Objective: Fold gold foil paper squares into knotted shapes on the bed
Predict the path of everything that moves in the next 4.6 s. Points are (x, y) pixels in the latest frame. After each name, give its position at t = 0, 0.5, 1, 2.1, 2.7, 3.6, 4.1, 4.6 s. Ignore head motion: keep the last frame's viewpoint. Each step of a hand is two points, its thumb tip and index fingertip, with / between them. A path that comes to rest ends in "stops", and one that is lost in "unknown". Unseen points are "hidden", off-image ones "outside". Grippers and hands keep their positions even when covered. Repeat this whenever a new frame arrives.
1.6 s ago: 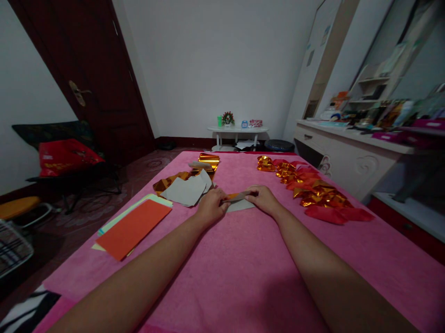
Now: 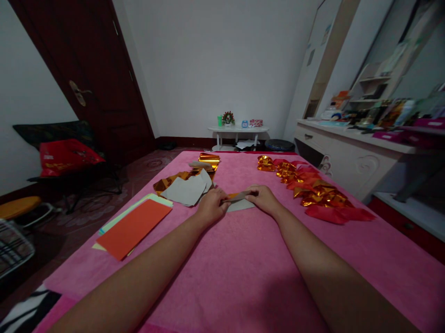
left hand: (229, 203)/(230, 202) (229, 204)/(230, 203) (229, 203)/(230, 202) (233, 207)/(232, 203) (232, 210)/(236, 200) (225, 206)/(227, 206) (239, 205)/(231, 193) (220, 186)/(221, 185)
right hand: (247, 197)/(242, 195) (246, 197)/(242, 195) (246, 197)/(242, 195) (244, 204)/(244, 203) (246, 208)/(248, 205) (231, 201)/(235, 190) (237, 200)/(238, 189) (238, 198)/(238, 190)

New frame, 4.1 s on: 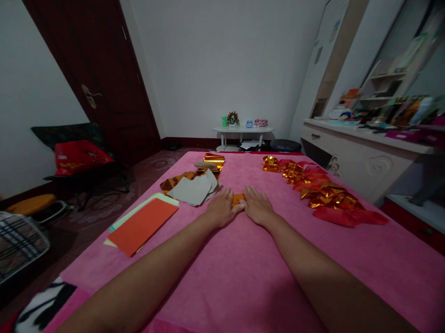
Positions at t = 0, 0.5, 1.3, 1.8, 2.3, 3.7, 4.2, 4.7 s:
gold foil paper square: (238, 200) (238, 202) (238, 212) (243, 204) (247, 196) (247, 196) (233, 202) (233, 198)
left hand: (245, 205)/(237, 193) (226, 186)/(227, 185) (239, 198)/(236, 201) (231, 192)/(228, 197) (232, 190)/(234, 185) (235, 199)/(239, 190) (232, 192)/(233, 192) (232, 190)/(232, 190)
right hand: (243, 200)/(244, 189) (244, 198)/(244, 190) (238, 200)/(238, 203) (249, 192)/(250, 199) (253, 187)/(256, 194) (253, 187)/(255, 194) (240, 198)/(239, 201) (242, 190)/(241, 192)

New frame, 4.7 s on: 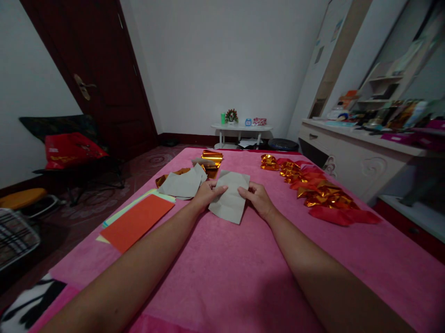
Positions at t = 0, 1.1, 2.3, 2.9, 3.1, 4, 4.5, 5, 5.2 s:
gold foil paper square: (231, 196) (235, 192) (232, 184) (234, 191) (234, 190) (225, 168) (245, 180) (235, 172) (230, 178)
left hand: (229, 188)/(229, 188) (229, 190)/(229, 185) (227, 183)/(229, 186) (229, 188)/(225, 174) (229, 190)/(229, 183) (218, 177)/(221, 177) (232, 194)/(233, 190) (238, 198)/(237, 176) (228, 185)/(228, 174)
right hand: (240, 188)/(239, 190) (242, 190)/(242, 184) (244, 185)/(244, 178) (246, 185)/(246, 177) (244, 187)/(242, 183) (229, 192)/(226, 183) (244, 189)/(242, 182) (230, 189)/(229, 174) (224, 193)/(220, 178)

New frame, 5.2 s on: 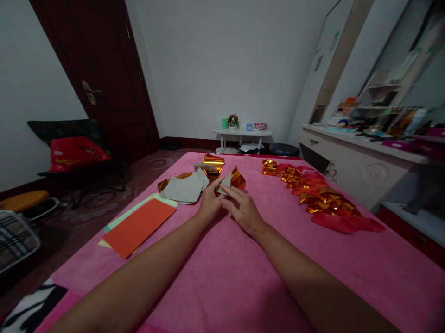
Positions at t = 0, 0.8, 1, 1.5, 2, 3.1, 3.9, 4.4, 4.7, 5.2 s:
gold foil paper square: (232, 183) (238, 198) (238, 196) (234, 192) (236, 190) (237, 195) stops
right hand: (226, 199)/(222, 183) (252, 186)/(253, 185) (248, 188)/(247, 184) (242, 194)/(243, 184) (245, 189)/(245, 185) (246, 189)/(246, 188) (240, 191)/(236, 191) stops

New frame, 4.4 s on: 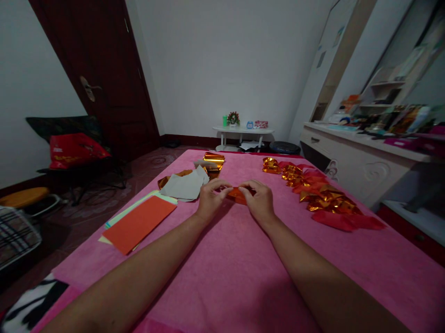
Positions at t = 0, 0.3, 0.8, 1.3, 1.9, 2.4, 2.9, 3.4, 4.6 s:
left hand: (232, 188)/(233, 188) (232, 189)/(234, 189) (230, 188)/(233, 187) (230, 189)/(233, 189) (231, 186)/(231, 187) (232, 187)/(232, 183) (227, 186)/(226, 189) (224, 183)/(223, 186) (233, 187)/(228, 193)

